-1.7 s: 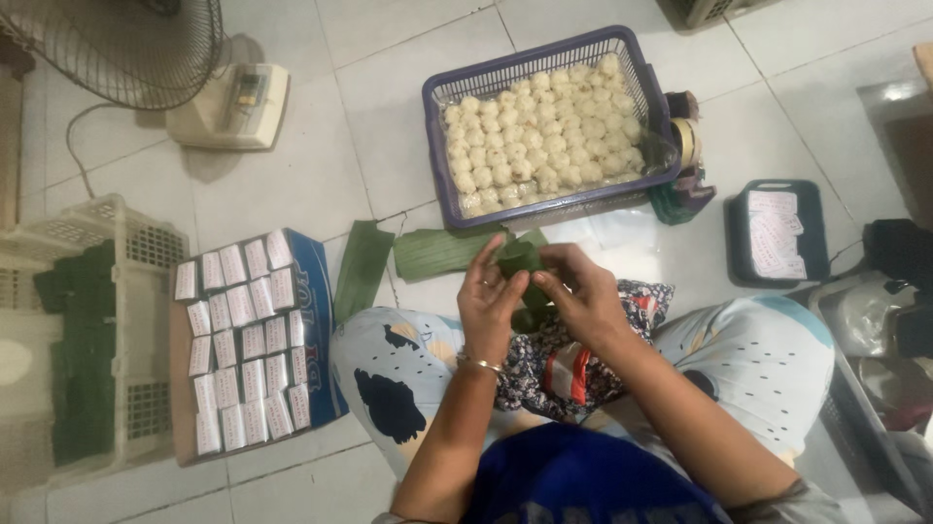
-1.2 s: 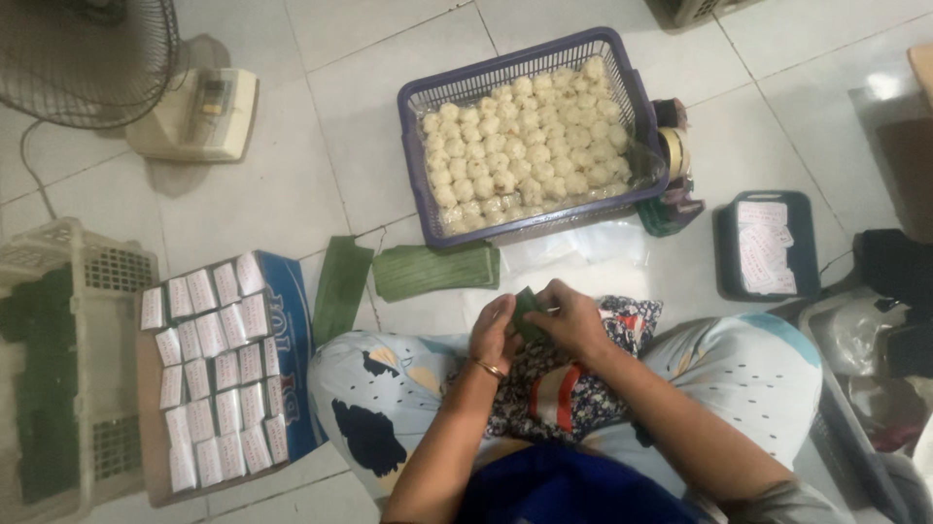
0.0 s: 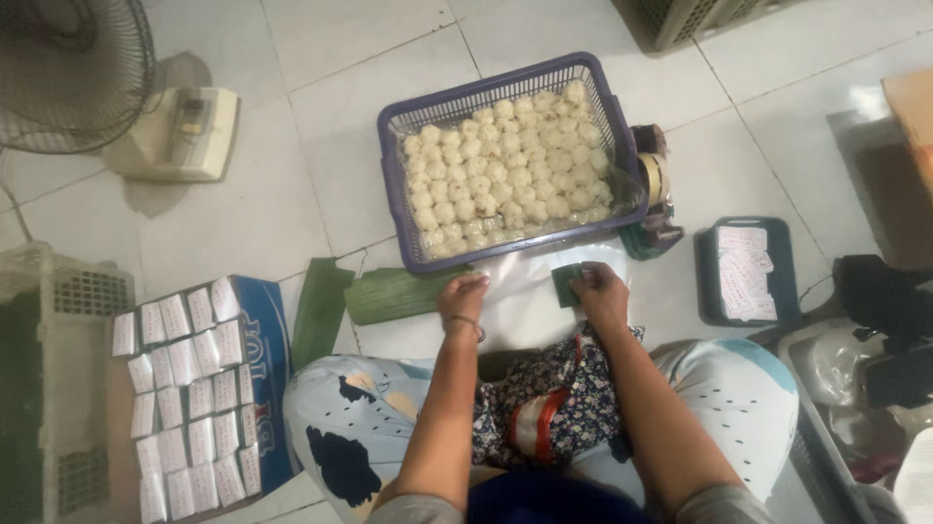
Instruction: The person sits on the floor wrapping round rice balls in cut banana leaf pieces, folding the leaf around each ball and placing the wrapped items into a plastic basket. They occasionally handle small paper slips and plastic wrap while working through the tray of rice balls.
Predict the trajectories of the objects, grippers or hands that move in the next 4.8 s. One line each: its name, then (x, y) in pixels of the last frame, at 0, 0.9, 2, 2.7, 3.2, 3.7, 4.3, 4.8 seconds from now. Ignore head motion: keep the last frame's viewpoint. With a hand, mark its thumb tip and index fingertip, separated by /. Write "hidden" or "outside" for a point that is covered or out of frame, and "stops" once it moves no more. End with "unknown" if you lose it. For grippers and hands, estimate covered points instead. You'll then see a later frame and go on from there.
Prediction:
folded banana leaf parcel: (569, 284) (482, 316) (458, 325) (454, 330) (453, 332) (436, 338) (447, 342) (450, 342)
clear plastic wrapper: (504, 274) (480, 313) hidden hidden hidden hidden hidden hidden
left hand: (489, 276)/(479, 272) (481, 320)/(471, 288) (464, 315)/(456, 295) (457, 324)/(452, 302) (459, 322)/(455, 303) (450, 333)/(434, 298) (453, 335)/(440, 307) (458, 334)/(445, 308)
right hand: (567, 279)/(580, 262) (502, 320)/(507, 305) (711, 266)/(713, 264) (699, 279)/(715, 270) (697, 284)/(705, 270) (694, 267)/(708, 264) (686, 268)/(707, 265) (700, 267)/(710, 259)

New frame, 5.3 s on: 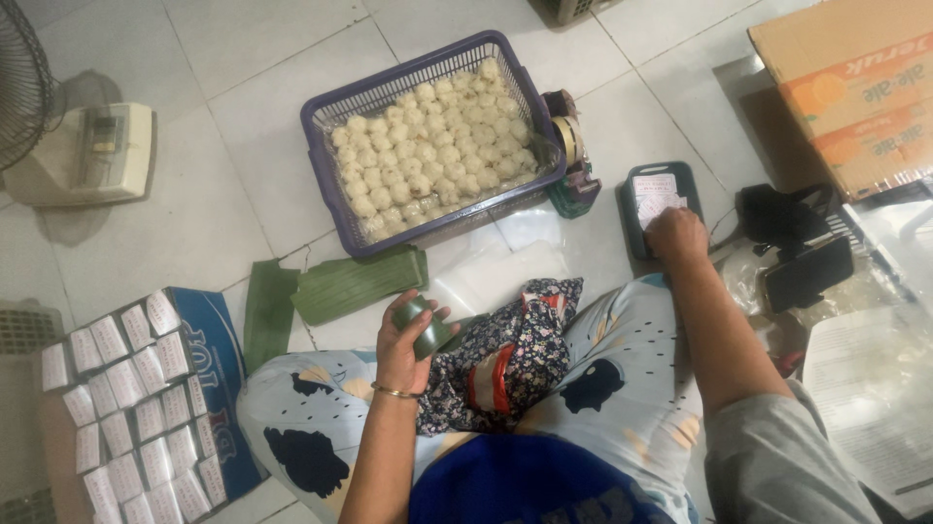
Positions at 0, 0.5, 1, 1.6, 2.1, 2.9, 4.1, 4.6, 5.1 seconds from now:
folded banana leaf parcel: (423, 326) (428, 329) (412, 327) (396, 340) (396, 339) (409, 334) (401, 317) (471, 317) (467, 309)
printed paper slip: hidden (664, 227) (594, 211) (416, 321) (397, 339) (417, 326) (400, 305) hidden hidden
left hand: (429, 315)/(414, 294) (433, 319)/(420, 297) (423, 315)/(409, 295) (415, 327)/(392, 290) (416, 316)/(393, 295) (425, 326)/(409, 292) (413, 319)/(403, 284) (452, 308)/(455, 306) (439, 305)/(447, 302)
right hand: (654, 221)/(663, 226) (651, 223)/(661, 222) (612, 208)/(605, 212) (445, 314)/(437, 287) (419, 324)/(417, 303) (443, 327)/(440, 301) (438, 327)/(416, 293) (599, 188)/(604, 172) (608, 185)/(603, 186)

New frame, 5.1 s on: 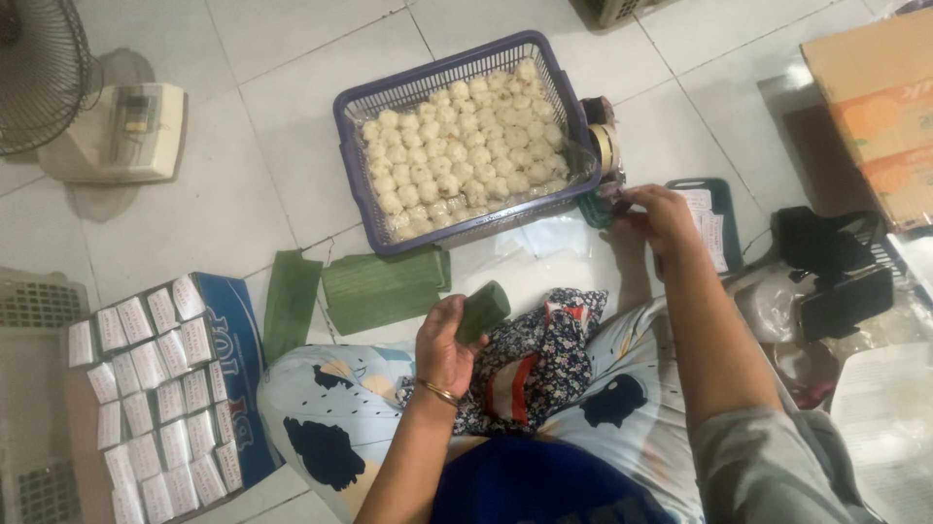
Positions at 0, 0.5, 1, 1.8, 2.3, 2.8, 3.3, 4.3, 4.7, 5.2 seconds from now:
folded banana leaf parcel: (483, 310) (486, 302) (476, 292) (331, 323) (116, 364) stops
printed paper slip: hidden hidden hidden (332, 317) (116, 360) (119, 368) stops
translucent plastic sheet: hidden hidden hidden hidden hidden hidden (536, 279) (494, 280) (482, 278) (457, 293)
left hand: (454, 303)/(461, 300) (482, 311)/(474, 302) (479, 313)/(477, 302) (367, 321)/(341, 309) (152, 349)/(129, 360) (284, 273)/(262, 262) (511, 288)/(510, 270) (484, 287)/(488, 290) (471, 298)/(467, 296) (417, 281)/(420, 289)
right hand: (631, 192)/(625, 193) (612, 211)/(617, 212) (497, 301)/(503, 300) (422, 315)/(410, 256) (484, 287)/(492, 254) (584, 243)/(588, 232) (553, 267)/(551, 259) (511, 290)/(510, 282) (503, 280)/(519, 253) (506, 287)/(504, 287)

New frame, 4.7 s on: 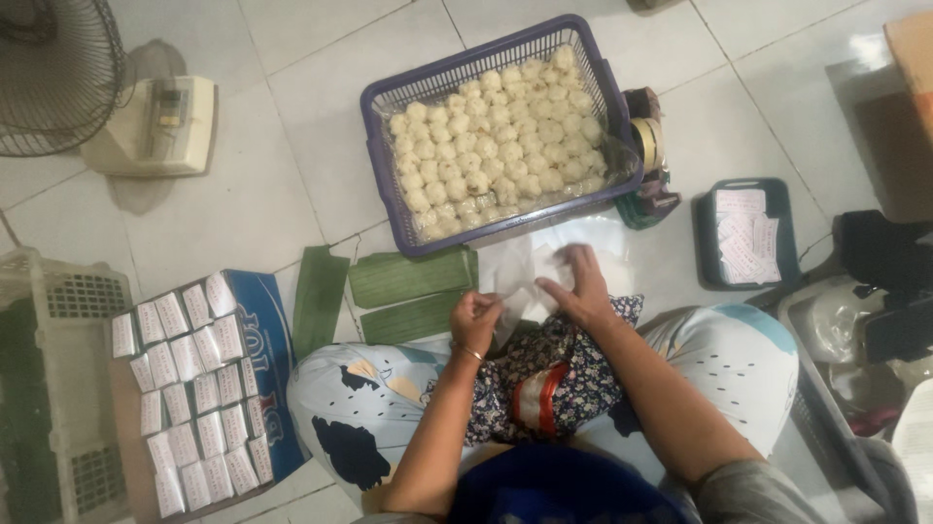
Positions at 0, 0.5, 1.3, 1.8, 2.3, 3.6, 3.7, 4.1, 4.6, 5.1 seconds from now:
translucent plastic sheet: (512, 279) (486, 294) (405, 38) (497, 188) (504, 183) (476, 287) (472, 290) (476, 264) (461, 267) (482, 275)
white rice ball: hidden hidden hidden hidden hidden (495, 280) (482, 289) (465, 295) (451, 295) (463, 286)
left hand: (500, 299)/(496, 296) (445, 280)/(448, 288) (436, 86)/(430, 47) (504, 200)/(510, 197) (508, 206)/(509, 203) (439, 285)/(470, 261) (438, 281)/(455, 244) (448, 289)/(439, 239) (472, 292)/(454, 258) (480, 295)/(467, 271)
right hand: (534, 283)/(552, 255) (537, 290)/(535, 288) (532, 295)/(537, 260) (532, 298)/(535, 268) (534, 295)/(537, 266) (516, 279)/(496, 264) (498, 292)/(484, 272) (475, 319)/(468, 300) (476, 321)/(481, 270) (494, 307)/(506, 257)

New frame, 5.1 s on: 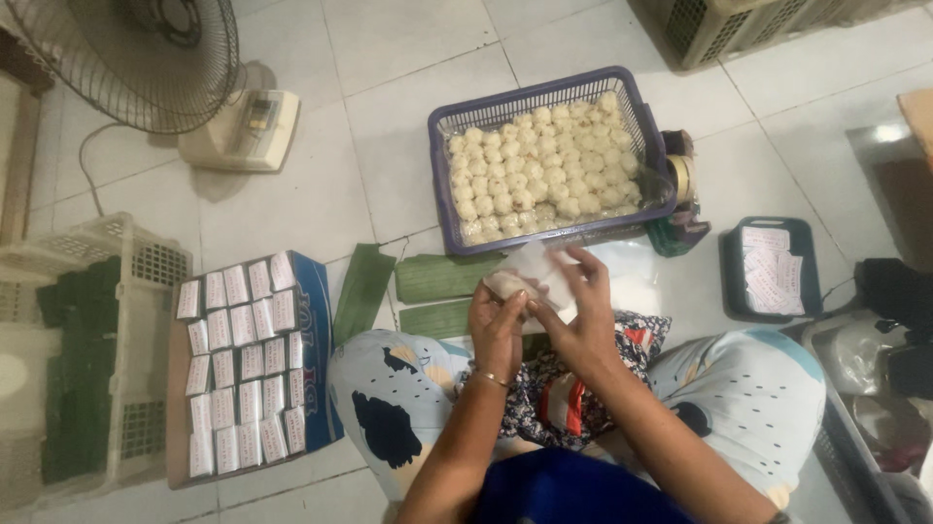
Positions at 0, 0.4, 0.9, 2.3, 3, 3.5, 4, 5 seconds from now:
cut banana leaf piece: (436, 319) (436, 319) (452, 325) (496, 319) (520, 290) (527, 303) (530, 310) (606, 280)
translucent plastic sheet: (528, 277) (528, 305) (541, 308) (521, 311) hidden hidden hidden hidden
white rice ball: (509, 285) (534, 310) (554, 305) (530, 310) hidden hidden hidden hidden
left hand: (523, 297)/(512, 274) (529, 300)/(517, 289) (420, 329)/(398, 323) (470, 293)/(520, 273) (526, 311)/(509, 270) (525, 310)/(521, 276) (527, 312)/(517, 292) (583, 270)/(566, 259)
right hand: (537, 306)/(554, 260) (534, 323)/(539, 295) (563, 314)/(552, 298) (525, 316)/(529, 297) (537, 303)/(555, 268) (541, 308)/(541, 285) (534, 322)/(540, 297) (605, 281)/(617, 261)

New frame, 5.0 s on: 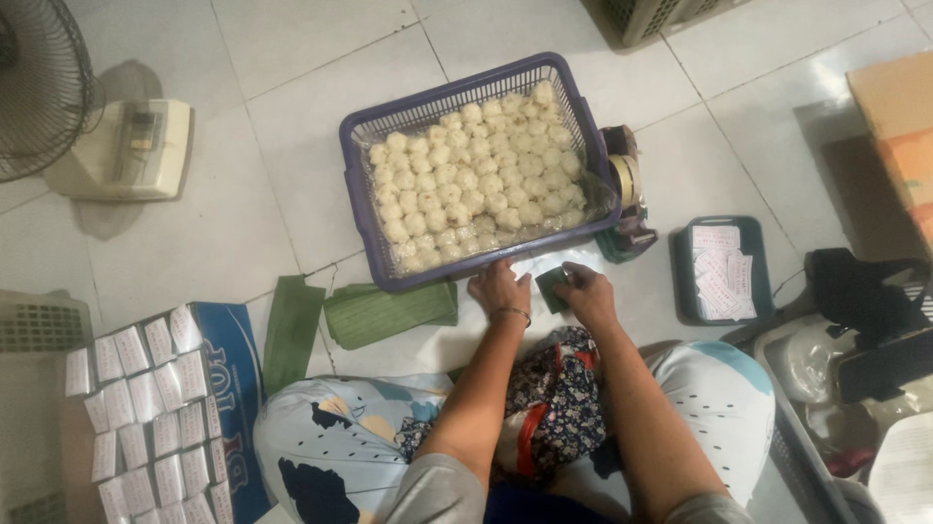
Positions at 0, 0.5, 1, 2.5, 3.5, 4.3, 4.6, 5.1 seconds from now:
cut banana leaf piece: (554, 288) (557, 283) (550, 276) (476, 364) (481, 378) stops
clear plastic wrapper: (528, 271) (525, 267) (411, 346) hidden hidden hidden hidden hidden
left hand: (532, 274)/(513, 263) (513, 264)/(513, 264) (399, 332)/(399, 322) (482, 357)/(475, 330) (485, 372)/(485, 344) (485, 368)/(485, 341) stops
right hand: (554, 286)/(566, 261) (555, 281)/(560, 262) (552, 275)/(560, 259) (705, 288)/(713, 284) (715, 278)/(711, 271) (707, 295)/(718, 276) (719, 274)/(733, 260) (705, 273)/(721, 277)

